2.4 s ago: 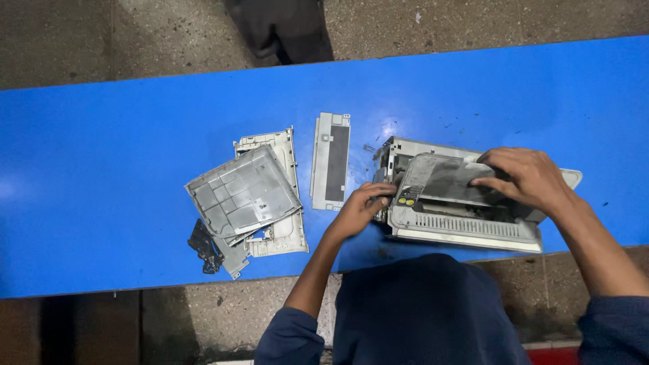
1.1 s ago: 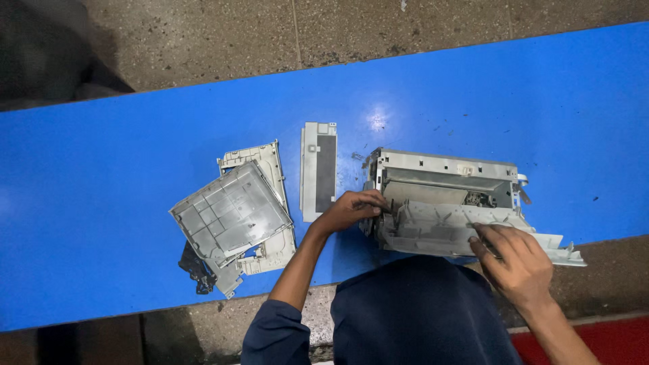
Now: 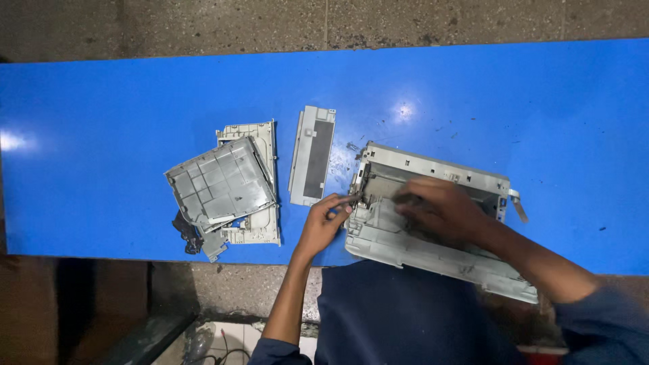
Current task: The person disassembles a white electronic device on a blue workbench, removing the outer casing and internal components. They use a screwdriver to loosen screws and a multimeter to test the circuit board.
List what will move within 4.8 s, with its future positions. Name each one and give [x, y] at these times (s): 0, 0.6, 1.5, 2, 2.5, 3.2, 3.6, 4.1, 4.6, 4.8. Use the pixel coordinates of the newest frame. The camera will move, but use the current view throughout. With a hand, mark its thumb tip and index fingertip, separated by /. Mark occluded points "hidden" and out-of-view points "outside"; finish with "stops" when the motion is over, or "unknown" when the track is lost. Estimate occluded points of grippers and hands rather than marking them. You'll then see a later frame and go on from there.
grey printer top cover with yellow buttons: [438, 243] [422, 259] [418, 255] [419, 256] [420, 256] [420, 254] [422, 253] [417, 262] [420, 234] [426, 226]
small purple-handled screwdriver: hidden [559, 175] [389, 194] [367, 189] [367, 188] [330, 195] [380, 204] [519, 203] hidden hidden
left hand: [351, 211]/[355, 202] [347, 215]/[348, 212] [337, 207]/[345, 208] [346, 205]/[348, 206] [345, 204]/[347, 205] [340, 205]/[344, 206] [343, 209]/[344, 207] [332, 247]/[351, 229] [359, 235]/[355, 220] [369, 211]/[360, 201]
right hand: [398, 222]/[393, 208] [536, 171]/[536, 161] [402, 200]/[398, 187] [377, 189]/[378, 177] [371, 187]/[374, 178] [331, 188]/[335, 177] [394, 202]/[392, 195] [523, 210]/[529, 209] [519, 245]/[525, 229] [452, 277]/[485, 255]

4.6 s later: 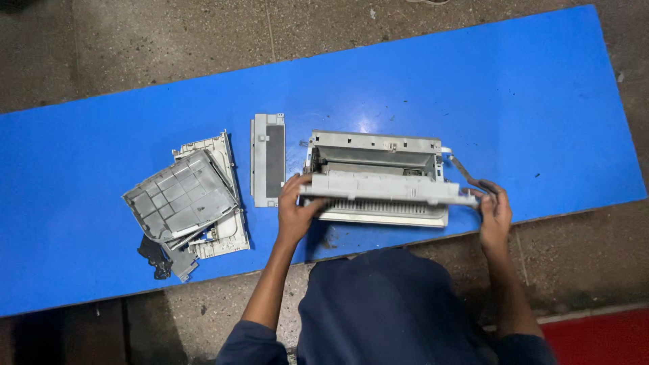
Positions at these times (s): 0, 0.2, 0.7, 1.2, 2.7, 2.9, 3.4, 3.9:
grey printer top cover with yellow buttons: [385, 195] [385, 178] [379, 182] [376, 161] [372, 178] [389, 172] [401, 141] [153, 194]
printer chassis with circuit board: [375, 167] [375, 167] [375, 167] [375, 167] [375, 167] [375, 167] [431, 199] [382, 178]
left hand: [327, 196]/[322, 184] [331, 170]/[324, 167] [324, 157]/[313, 175] [325, 150]/[324, 136] [390, 235]/[421, 199] [396, 229]/[424, 184] [412, 190]/[445, 174] [217, 208]/[190, 177]
right hand: [476, 194]/[479, 181] [420, 229]/[443, 200] [409, 242]/[405, 206] [412, 220]/[402, 178] [420, 235]/[420, 230] [446, 203]/[442, 193] [472, 142]/[451, 116] [421, 204]/[422, 180]

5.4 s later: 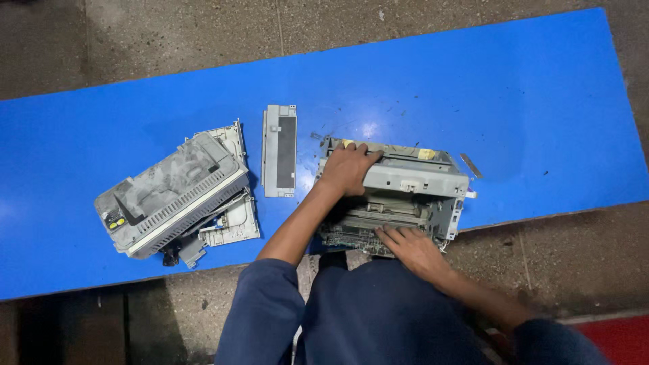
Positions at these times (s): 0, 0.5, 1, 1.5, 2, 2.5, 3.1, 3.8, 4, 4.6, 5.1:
printer chassis with circuit board: [393, 198] [391, 175] [394, 182] [391, 159] [383, 156] [382, 134] [379, 127] [382, 161] [379, 155] [385, 154] [386, 154]
left hand: [362, 185]/[379, 151] [356, 200]/[374, 157] [353, 208]/[374, 170] [345, 150]/[363, 106] [336, 147]/[353, 111] [349, 131]/[356, 107] [364, 191]/[366, 158] [351, 197]/[353, 169] [348, 182]/[353, 156] [348, 172]/[353, 148] [352, 163]/[354, 136]
right hand: [400, 249]/[380, 227] [405, 229]/[391, 210] [403, 246]/[402, 237] [412, 223]/[423, 198] [409, 199]/[408, 171] [405, 189]/[409, 159] [418, 182]/[433, 138] [424, 195]/[423, 148] [420, 182]/[427, 139] [437, 167]/[457, 136] [455, 178]/[455, 168]

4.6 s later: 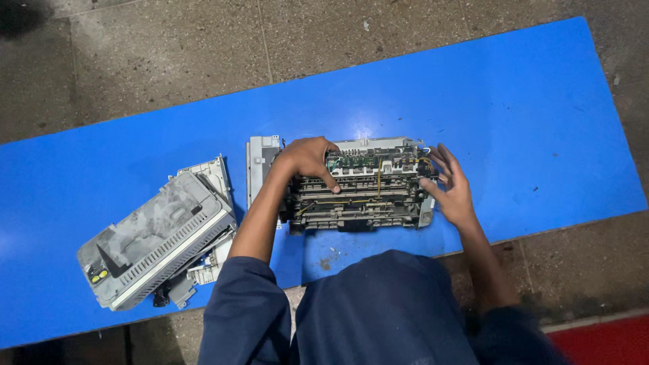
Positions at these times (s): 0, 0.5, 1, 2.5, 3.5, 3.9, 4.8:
printer chassis with circuit board: [360, 186] [362, 181] [358, 180] [393, 186] [390, 164] [379, 145] [378, 154]
left hand: [331, 192]/[336, 166] [335, 183]/[335, 154] [355, 176]/[354, 129] [332, 204]/[336, 140] [354, 179]/[323, 125] [344, 169]/[309, 126] [382, 230]/[319, 189]
right hand: [421, 180]/[439, 146] [442, 187]/[441, 175] [425, 197]/[432, 187] [380, 276]/[376, 243] [379, 248]/[372, 226] [375, 228]/[373, 208] [411, 216]/[431, 197]

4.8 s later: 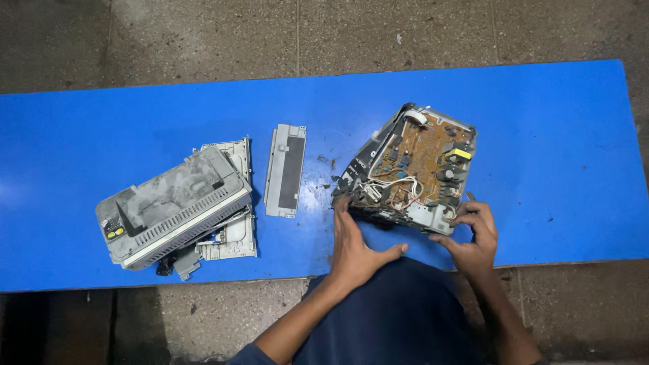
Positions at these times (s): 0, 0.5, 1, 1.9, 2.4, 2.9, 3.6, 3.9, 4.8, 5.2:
printer chassis with circuit board: [408, 170] [408, 171] [409, 167] [404, 170] [400, 173] [382, 166] stops
left hand: [404, 245]/[346, 196] [403, 258]/[355, 211] [389, 243]/[356, 204] [386, 201]/[393, 189] [363, 198]/[363, 189] [286, 177]/[312, 188] [343, 249]/[331, 245] [357, 264]/[361, 254] [352, 261]/[358, 248] outside/[388, 357]
right hand: [430, 236]/[453, 221] [442, 229]/[461, 217] [448, 223]/[467, 210] [426, 231]/[441, 216] [425, 225]/[438, 196] [402, 175]/[405, 154] [359, 272]/[380, 255] [359, 274]/[393, 290] [388, 338]/[398, 334] outside

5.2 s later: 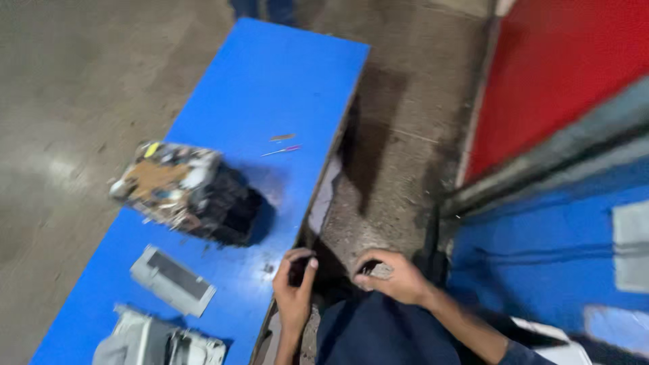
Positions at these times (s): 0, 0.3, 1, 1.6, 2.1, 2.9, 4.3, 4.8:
black digital multimeter: hidden outside outside outside outside outside [401, 196] [372, 171]
red and black multimeter test leads: hidden hidden hidden hidden hidden outside [472, 173] [450, 166]
left hand: [313, 262]/[309, 254] [424, 299]/[425, 291] outside outside outside outside [407, 193]/[386, 193] [371, 179]/[356, 177]
right hand: [361, 280]/[359, 272] [438, 336]/[439, 322] outside outside outside outside [495, 173]/[500, 179] [467, 161]/[469, 168]

